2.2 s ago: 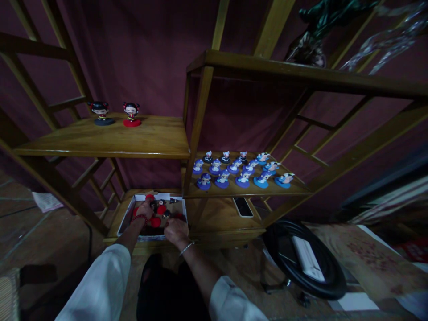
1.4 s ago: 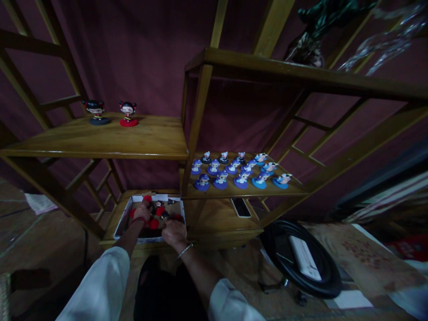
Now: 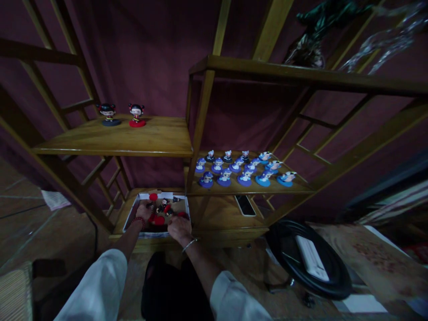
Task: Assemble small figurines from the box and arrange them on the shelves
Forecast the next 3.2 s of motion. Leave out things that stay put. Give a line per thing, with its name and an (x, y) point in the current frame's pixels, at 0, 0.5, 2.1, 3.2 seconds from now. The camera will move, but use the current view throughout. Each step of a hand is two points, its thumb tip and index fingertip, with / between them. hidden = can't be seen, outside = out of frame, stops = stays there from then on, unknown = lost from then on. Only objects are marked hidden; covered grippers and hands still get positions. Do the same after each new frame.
right hand: (171, 225)/(170, 227) (171, 224)/(170, 225) (167, 219)/(169, 214) (169, 219)/(168, 210)

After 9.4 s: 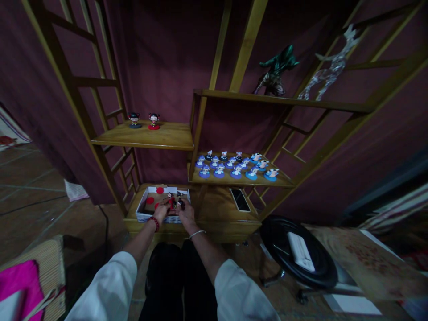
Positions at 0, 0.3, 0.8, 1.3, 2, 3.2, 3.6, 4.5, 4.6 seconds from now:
small black-haired doll figurine: (180, 204) (179, 207) (179, 208) (180, 211) (181, 212) (182, 220) (178, 220) (174, 214) (175, 215)
round red figurine base: (170, 203) (170, 209) (170, 213) (171, 216) (171, 219) (175, 230) (171, 229) (168, 226) (169, 226)
left hand: (170, 206)/(172, 199) (168, 210)/(171, 203) (167, 214)/(169, 209) (167, 218)/(168, 214) (168, 223)/(167, 212) (171, 233)/(171, 228) (167, 231)/(168, 226) (165, 227)/(165, 224) (165, 227)/(166, 224)
right hand: (179, 205)/(179, 200) (179, 208)/(179, 202) (177, 210)/(178, 203) (177, 212)/(179, 205) (179, 215)/(179, 204) (179, 224)/(180, 214) (175, 222)/(176, 212) (169, 221)/(170, 208) (170, 221)/(170, 207)

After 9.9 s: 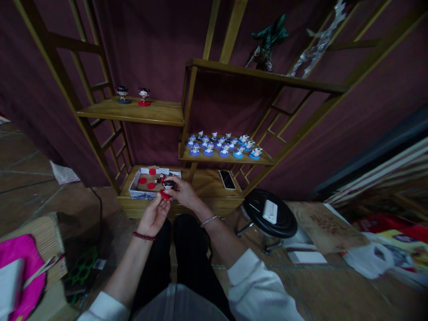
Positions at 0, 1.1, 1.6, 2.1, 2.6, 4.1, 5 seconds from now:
small black-haired doll figurine: (169, 185) (168, 186) (168, 186) (167, 185) (166, 186) (165, 183) (160, 175)
round red figurine base: (165, 195) (166, 196) (164, 194) (164, 195) (163, 195) (162, 194) (159, 186)
left hand: (161, 195)/(164, 193) (164, 196)/(163, 194) (164, 198)/(162, 191) (163, 197)/(161, 192) (162, 197)/(159, 192) (161, 195)/(159, 190) (156, 188)/(156, 182)
right hand: (165, 192)/(163, 182) (166, 192)/(163, 183) (166, 192)/(163, 183) (166, 193)/(162, 183) (164, 192)/(161, 183) (162, 190)/(158, 179) (159, 181)/(157, 168)

